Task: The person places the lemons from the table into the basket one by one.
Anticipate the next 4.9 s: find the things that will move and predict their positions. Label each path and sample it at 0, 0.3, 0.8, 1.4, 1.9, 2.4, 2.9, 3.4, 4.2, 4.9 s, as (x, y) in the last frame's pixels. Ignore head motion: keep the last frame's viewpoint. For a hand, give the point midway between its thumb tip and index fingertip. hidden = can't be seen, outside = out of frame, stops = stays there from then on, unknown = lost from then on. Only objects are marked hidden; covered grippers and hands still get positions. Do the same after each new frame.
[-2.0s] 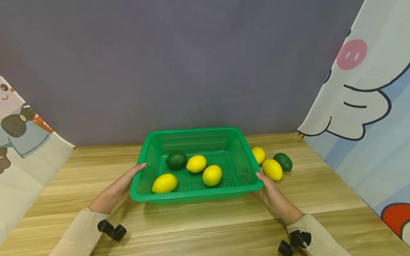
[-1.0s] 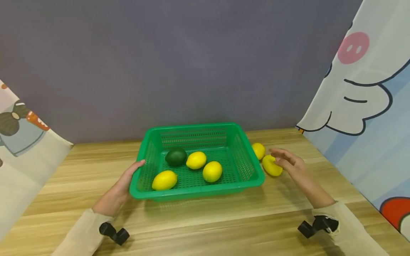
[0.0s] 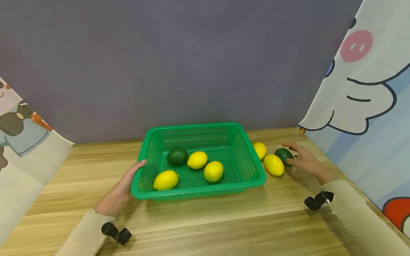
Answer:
dark green lemon: (284, 157) (284, 156) (284, 155) (288, 149) (287, 142) (280, 133) (266, 129) (253, 130) (231, 152) (226, 161)
right hand: (288, 152) (286, 156) (284, 157) (289, 150) (287, 141) (281, 134) (267, 130) (253, 130) (229, 153) (224, 162)

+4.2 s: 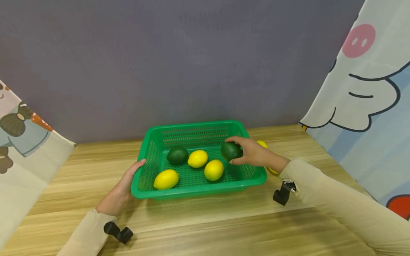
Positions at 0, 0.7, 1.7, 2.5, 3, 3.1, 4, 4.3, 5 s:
dark green lemon: (231, 151) (226, 160) (226, 171) (226, 173) (228, 174) stops
right hand: (230, 152) (225, 161) (225, 174) (225, 175) (227, 173) (227, 172) (239, 148) (250, 141) (275, 139)

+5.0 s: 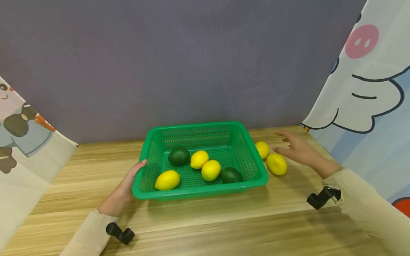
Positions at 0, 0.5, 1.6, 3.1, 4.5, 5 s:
yellow lemon: (277, 164) (277, 164) (275, 165) (273, 147) (245, 135) (235, 139)
right hand: (277, 140) (279, 151) (276, 162) (274, 144) (245, 131) (233, 136)

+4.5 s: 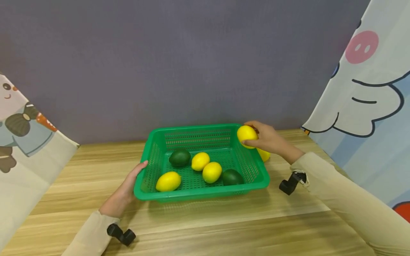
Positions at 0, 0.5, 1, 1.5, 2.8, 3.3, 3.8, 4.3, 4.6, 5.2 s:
yellow lemon: (247, 137) (237, 141) (233, 146) (229, 156) (228, 164) (230, 165) stops
right hand: (247, 133) (235, 138) (230, 144) (227, 156) (224, 164) (225, 163) (230, 152) (252, 132) (260, 131) (263, 141)

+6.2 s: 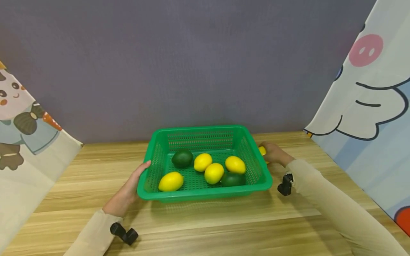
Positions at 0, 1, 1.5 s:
yellow lemon: (263, 151) (267, 127) hidden
right hand: (261, 153) (264, 129) unknown

